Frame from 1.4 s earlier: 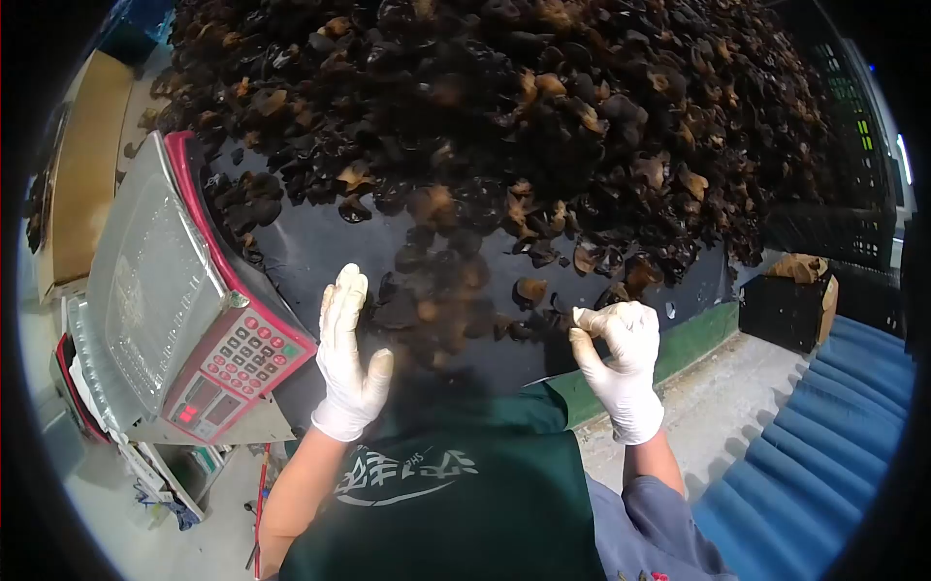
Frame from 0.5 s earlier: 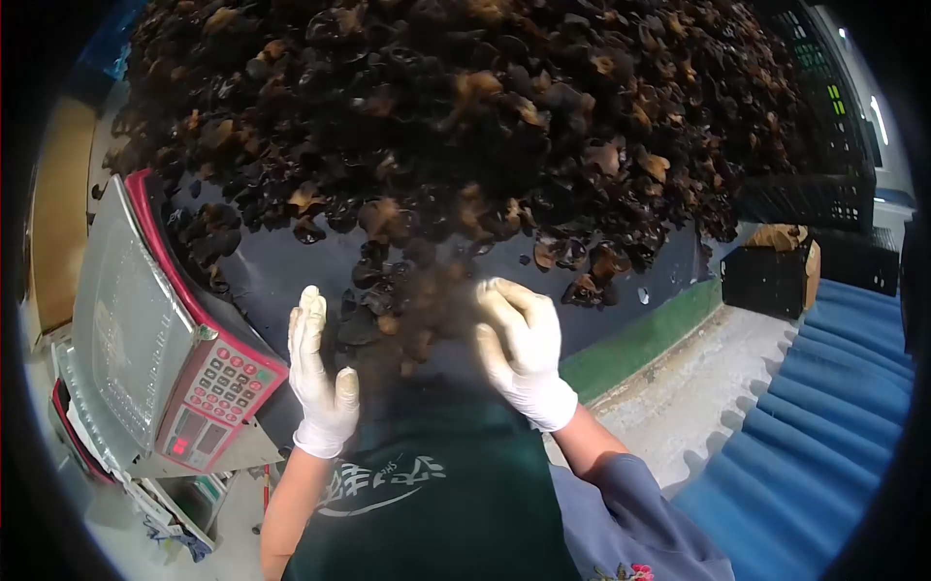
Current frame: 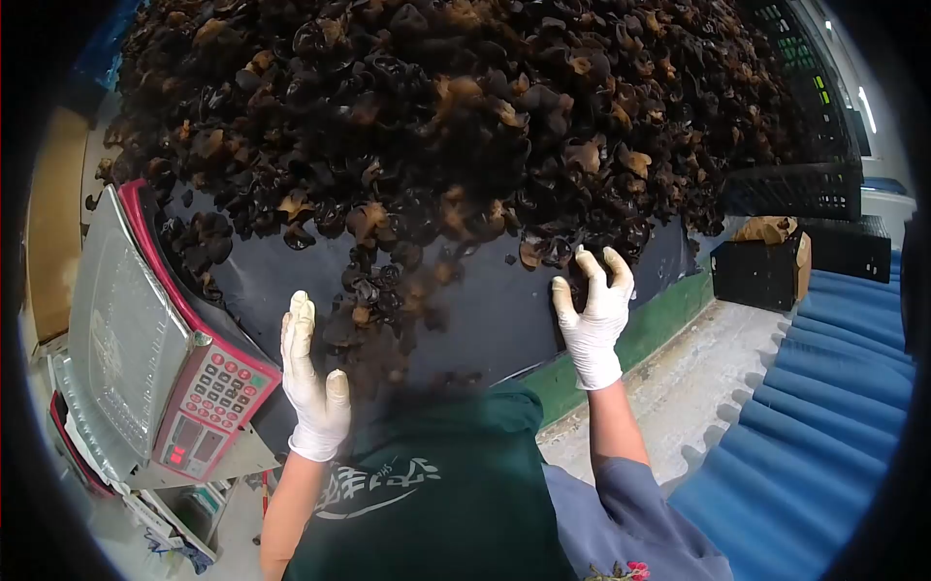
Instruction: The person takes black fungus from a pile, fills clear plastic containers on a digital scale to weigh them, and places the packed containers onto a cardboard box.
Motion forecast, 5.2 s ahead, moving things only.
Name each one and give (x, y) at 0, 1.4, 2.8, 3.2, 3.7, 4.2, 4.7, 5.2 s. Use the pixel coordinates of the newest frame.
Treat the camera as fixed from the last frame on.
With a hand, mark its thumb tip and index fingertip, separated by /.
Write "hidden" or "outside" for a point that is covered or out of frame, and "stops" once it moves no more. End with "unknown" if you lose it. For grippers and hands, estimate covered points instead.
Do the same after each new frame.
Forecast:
handful of black fungus: (381, 320) (365, 318) (133, 332) (131, 326) (140, 317) (137, 330) stops
small bunch of black fungus pieces: hidden hidden (426, 356) (426, 356) (426, 356) (426, 356) (419, 356) (366, 345)
left hand: (342, 369)/(306, 309) (362, 360)/(325, 271) (132, 427)/(75, 385) (118, 361)/(70, 310) (117, 348)/(71, 302) (291, 423)/(269, 386) (348, 386)/(325, 328) (328, 391)/(320, 363)
right hand: (562, 278)/(583, 252) (374, 340)/(330, 271) (142, 336)/(76, 275) (168, 266)/(140, 224) unknown

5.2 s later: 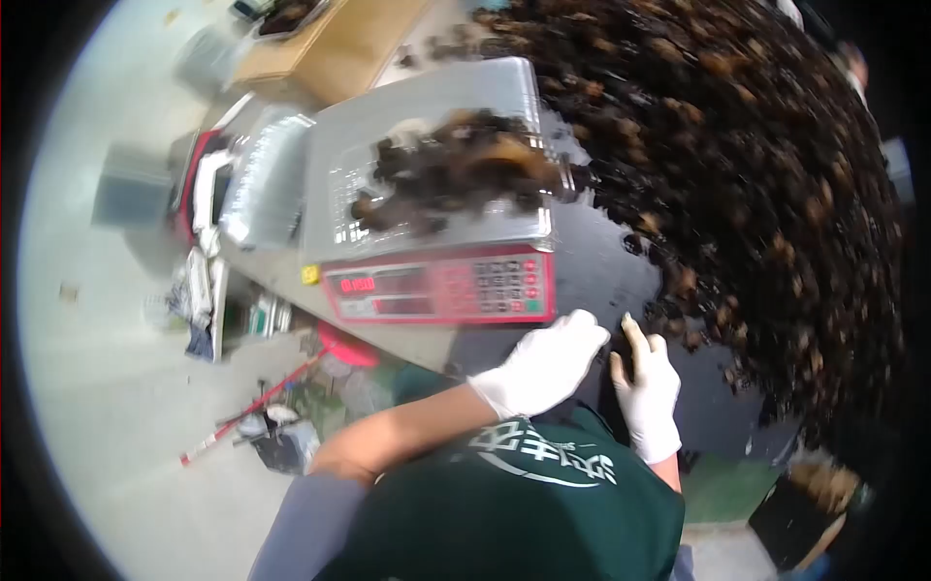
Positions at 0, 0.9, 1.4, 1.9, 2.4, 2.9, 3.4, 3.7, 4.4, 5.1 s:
small bunch of black fungus pieces: (617, 349) (390, 213) hidden hidden hidden hidden hidden hidden hidden hidden
brown piece of fungus: hidden hidden hidden (607, 112) (653, 134) (641, 189) (399, 245) (376, 217) stops
left hand: (582, 357)/(598, 335) (324, 232)/(306, 189) (321, 236)/(303, 194) (323, 232)/(303, 188) (340, 234)/(319, 183) (420, 261)/(408, 204) (411, 261)/(388, 224) (363, 242)/(352, 209) (301, 244)/(286, 214) (353, 255)/(350, 205)
right hand: (619, 356)/(627, 319) (398, 217)/(358, 188) (495, 268)/(473, 231) (617, 133)/(623, 108) (671, 138)/(660, 134) (668, 185)/(660, 164) (558, 290)/(557, 230) (611, 284)/(613, 234) (653, 292)/(653, 258) (649, 313)/(653, 282)

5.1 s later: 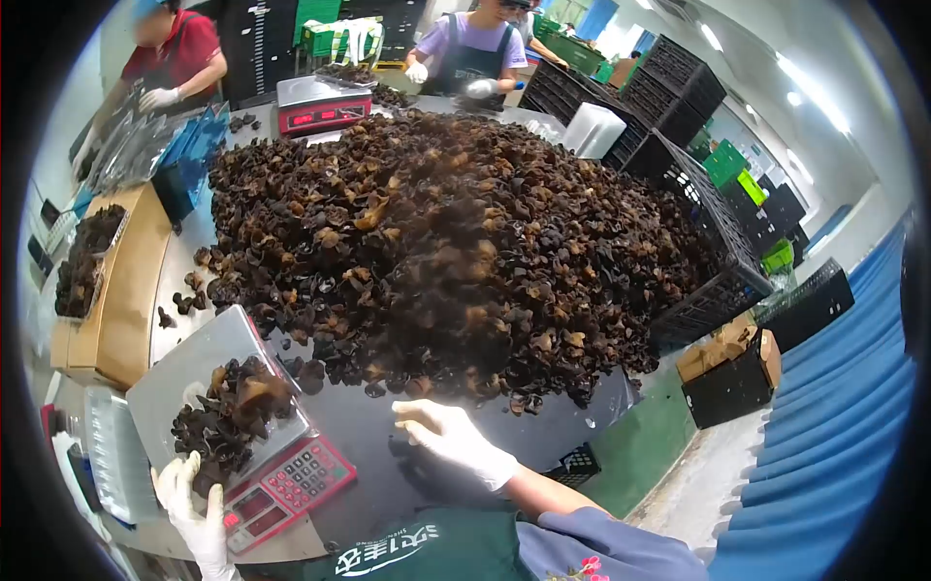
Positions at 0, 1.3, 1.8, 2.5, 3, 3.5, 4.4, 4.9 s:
clear plastic container: (237, 417) (237, 417) (225, 422) (82, 364) (71, 331) stops
clear plastic container: hidden hidden hidden hidden hidden (116, 451) (230, 419) (230, 419)
handful of black fungus: (233, 414) (233, 414) (221, 419) (81, 358) (69, 328) stops
brown piece of fungus: (211, 468) (211, 468) (191, 458) hidden hidden hidden hidden hidden
left hand: (212, 497)/(190, 463) (178, 487)/(162, 465) (175, 471)/(166, 453) (51, 383)/(51, 380) (64, 369)/(52, 370) (123, 497)/(120, 493) (296, 493)/(278, 471) (444, 442)/(429, 392)
right hand: (404, 426)/(394, 407) (317, 380)/(309, 370) (278, 377)/(281, 376) (96, 364)/(101, 367) (92, 334)/(99, 336) (492, 343)/(483, 332) (423, 473)/(406, 461) (517, 442)/(507, 424)

